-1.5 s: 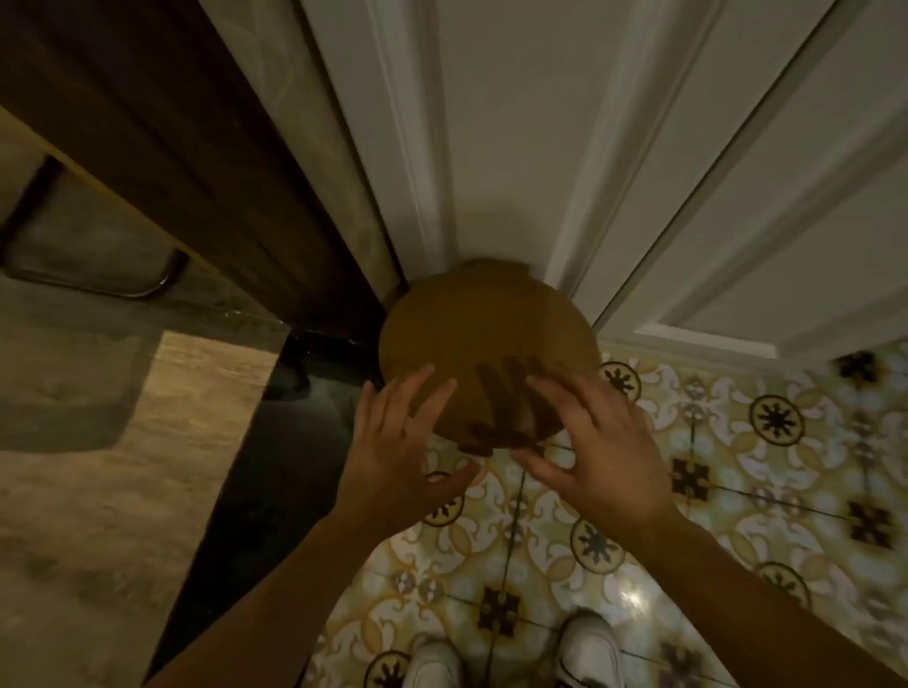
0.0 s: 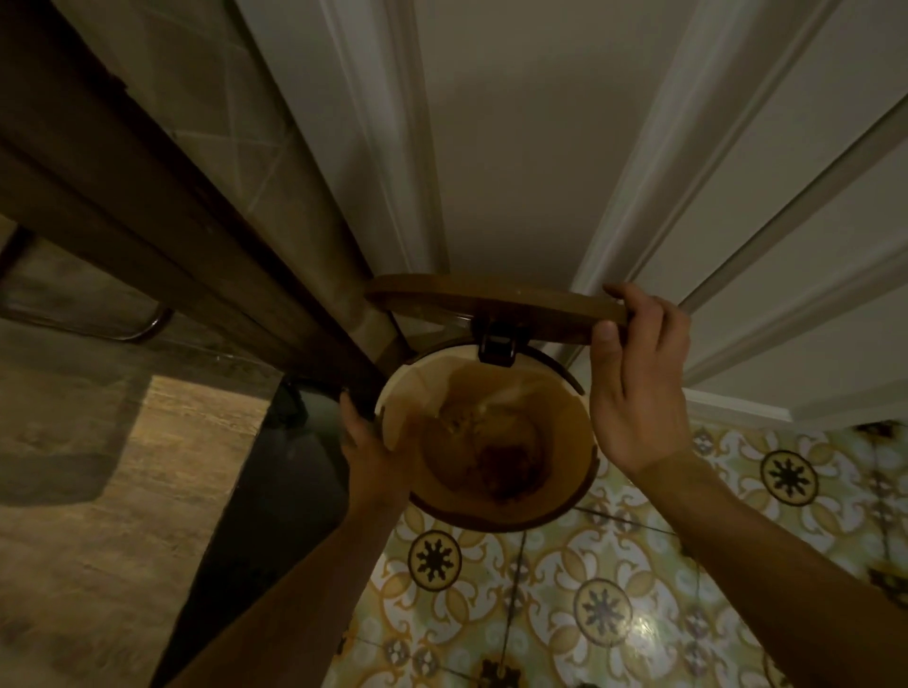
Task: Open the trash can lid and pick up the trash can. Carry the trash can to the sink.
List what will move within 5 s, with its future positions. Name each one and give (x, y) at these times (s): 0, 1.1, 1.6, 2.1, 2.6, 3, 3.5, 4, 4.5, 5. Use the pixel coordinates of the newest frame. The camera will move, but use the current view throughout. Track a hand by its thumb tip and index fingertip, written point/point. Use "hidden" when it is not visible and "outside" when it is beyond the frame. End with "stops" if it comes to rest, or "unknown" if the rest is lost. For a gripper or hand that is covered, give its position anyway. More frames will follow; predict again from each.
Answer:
round brown trash can lid: (497, 305) (485, 374) hidden hidden hidden hidden hidden hidden hidden hidden
beige bucket labeled TRASH: (487, 437) (465, 609) hidden hidden hidden hidden hidden hidden hidden hidden
left hand: (419, 416)/(349, 393) (280, 640)/(276, 573) unknown
right hand: (610, 321)/(609, 291) (606, 394)/(634, 350) unknown

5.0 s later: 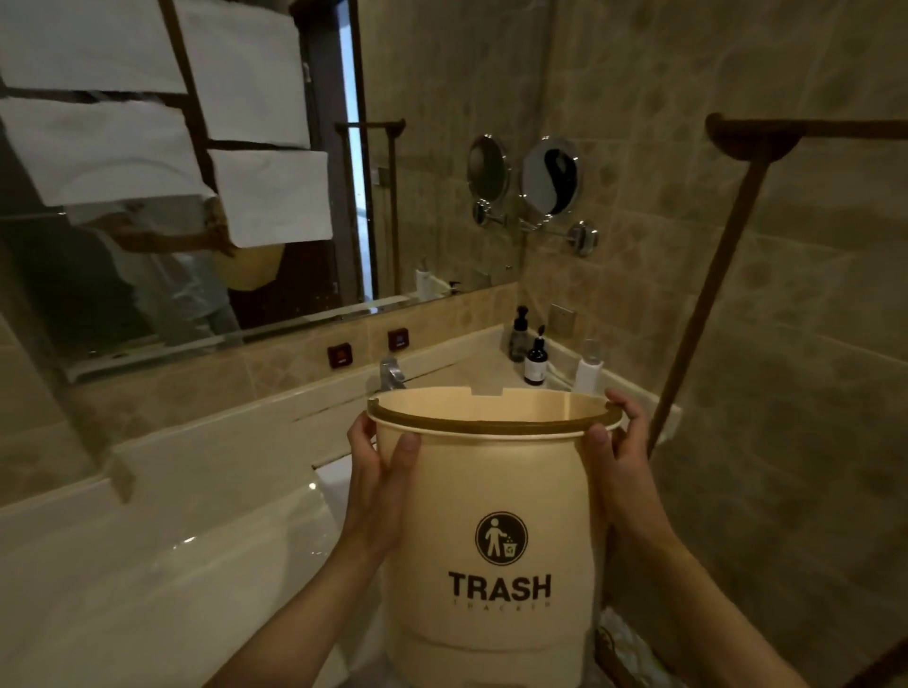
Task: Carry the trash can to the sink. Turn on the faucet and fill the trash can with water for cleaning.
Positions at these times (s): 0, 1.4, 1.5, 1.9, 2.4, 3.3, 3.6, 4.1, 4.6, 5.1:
beige bucket labeled TRASH: (494, 532) (397, 434) (401, 434) (415, 430) (443, 423) (437, 421) (437, 422) (431, 433) stops
left hand: (414, 432)/(376, 399) (375, 363)/(341, 388) (377, 368)/(344, 393) (381, 367)/(347, 397) (394, 389)/(367, 404) (398, 411)/(374, 421) (369, 389)/(354, 390) (401, 390)/(399, 362) (397, 379)/(398, 360) (396, 376)/(396, 362)
right hand: (584, 426)/(601, 382) (439, 381)/(437, 412) (440, 378)/(438, 410) (439, 368)/(440, 392) (450, 361)/(448, 369) (453, 367)/(452, 375) (451, 381)/(452, 378) (461, 397)/(454, 387) stops

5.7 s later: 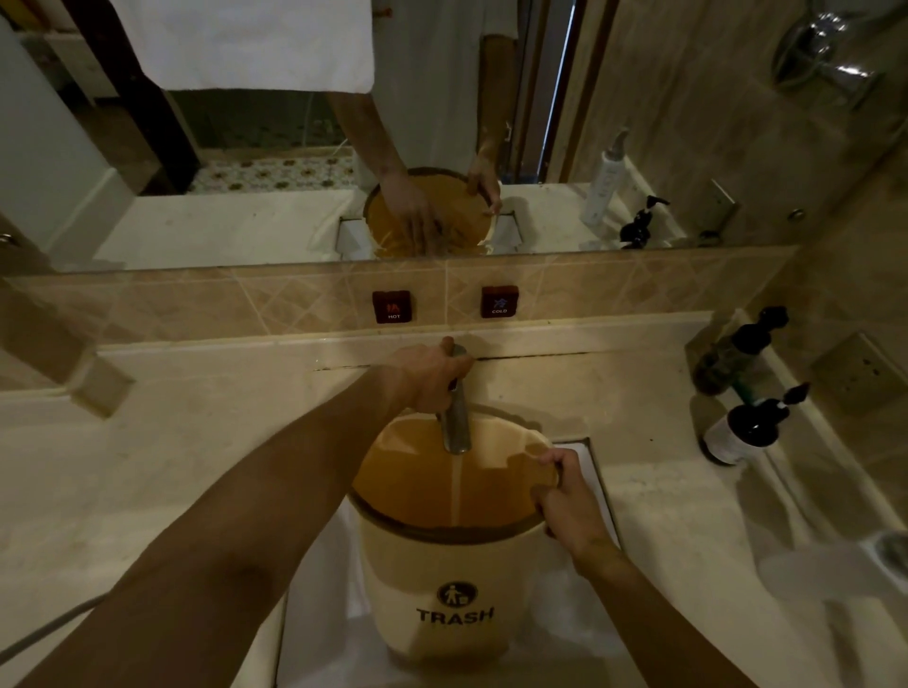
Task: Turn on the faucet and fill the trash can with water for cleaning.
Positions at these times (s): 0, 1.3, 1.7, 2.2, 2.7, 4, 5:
left hand: (445, 390)/(462, 366) (407, 481)/(413, 445) (407, 479)/(410, 431) (405, 480)/(410, 431) (405, 480)/(412, 433) (410, 467)/(414, 435) (463, 377)/(455, 380)
right hand: (539, 490)/(538, 460) (548, 472)/(533, 435) (549, 471)/(540, 431) (547, 474)/(539, 431) (547, 471)/(540, 430) (548, 472)/(542, 429) (552, 477)/(541, 429)

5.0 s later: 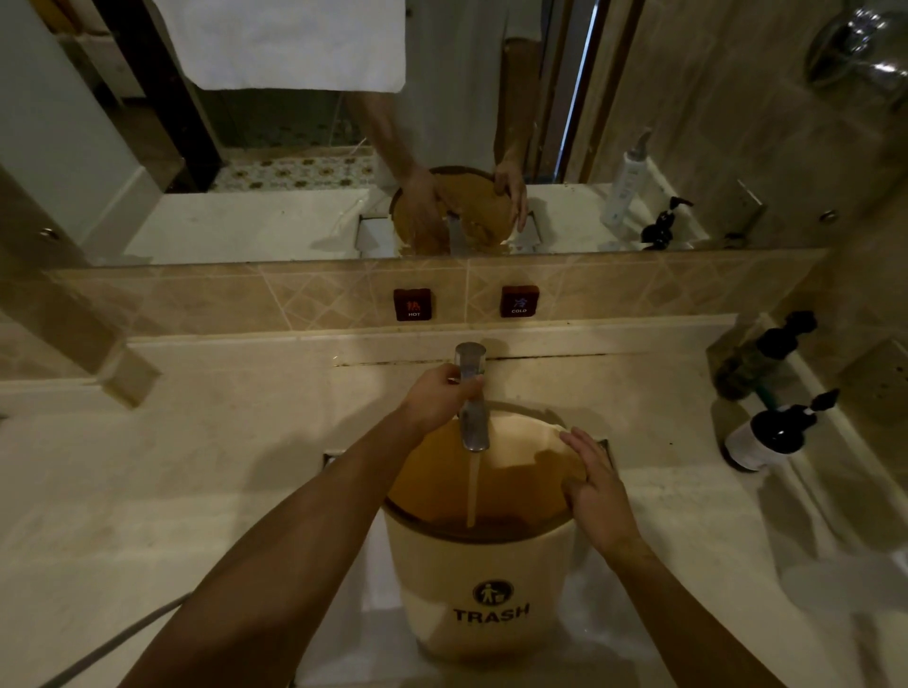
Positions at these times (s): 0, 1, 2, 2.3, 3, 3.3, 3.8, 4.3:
beige bucket labeled TRASH: (482, 536) (483, 538) (487, 532) (466, 531) (435, 538) (418, 540) (375, 565) (355, 603)
left hand: (483, 376)/(473, 379) (479, 398)/(477, 388) (379, 453)/(388, 435) (379, 422)/(388, 405) (425, 413)/(399, 373) (396, 432)/(368, 382) (386, 425)/(341, 377) (230, 485)/(239, 427)
right hand: (570, 478)/(560, 429) (571, 484)/(560, 429) (581, 449)/(572, 424) (577, 465)/(551, 443) (531, 502)/(501, 478) (521, 490)/(491, 483) (513, 502)/(480, 509) (504, 481)/(465, 474)

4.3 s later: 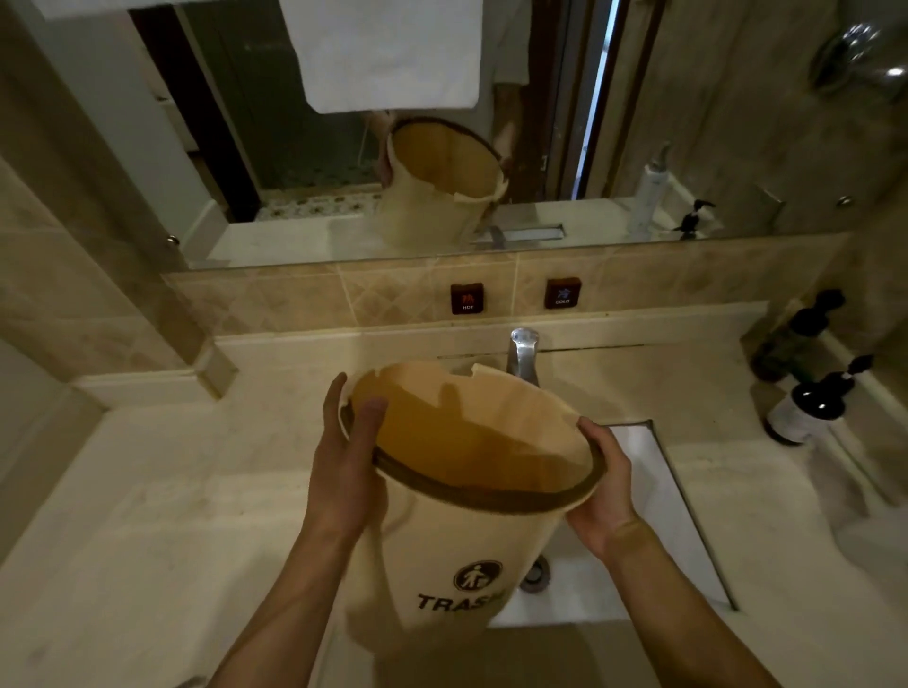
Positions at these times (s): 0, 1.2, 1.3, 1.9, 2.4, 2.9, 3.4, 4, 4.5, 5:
beige bucket labeled TRASH: (461, 511) (541, 497) (534, 495) (572, 469) (563, 473) (566, 451) (561, 447) (560, 435) (569, 445) (561, 452)
left hand: (374, 394)/(360, 369) (378, 377)/(423, 389) (366, 375)/(414, 394) (475, 380)/(442, 345) (474, 397)/(438, 343) (478, 359)/(449, 331) (479, 374)/(448, 340) (475, 373)/(447, 343) (489, 389)/(458, 352) (482, 387)/(454, 353)
right hand: (577, 416)/(539, 418) (693, 358)/(606, 356) (701, 374)/(608, 344) (734, 314)/(628, 321) (724, 333)/(625, 330) (708, 292)/(622, 313) (689, 316)/(635, 336) (677, 303)/(626, 326) (682, 322)/(646, 342) (675, 331)/(643, 349)

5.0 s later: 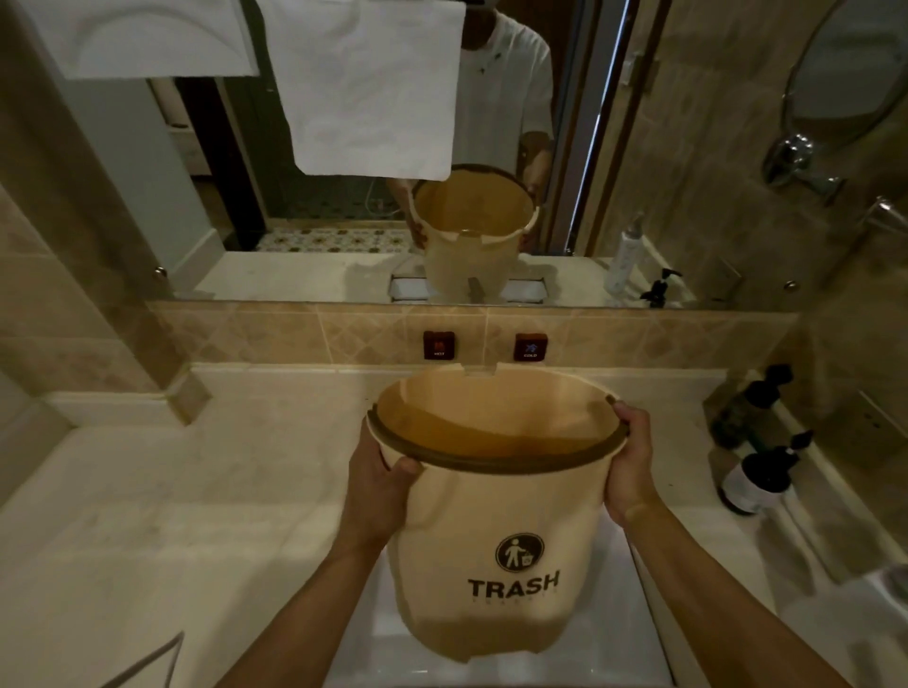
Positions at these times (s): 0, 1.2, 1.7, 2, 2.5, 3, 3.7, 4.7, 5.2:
beige bucket labeled TRASH: (494, 511) (479, 506) (490, 500) (476, 506) (490, 505) (493, 498) (490, 509) (489, 497) (491, 497)
left hand: (417, 443)/(406, 403) (390, 443)/(390, 400) (404, 444)/(399, 406) (388, 449)/(385, 404) (404, 438)/(398, 398) (412, 436)/(404, 392) (402, 468)/(396, 411) (402, 442)/(397, 395) (407, 430)/(400, 386)
right hand: (613, 399)/(580, 415) (606, 398)/(573, 416) (614, 393)/(579, 409) (604, 392)/(570, 410) (621, 401)/(592, 420) (626, 392)/(595, 411) (625, 405)/(596, 426) (621, 389)/(592, 409) (627, 386)/(598, 405)

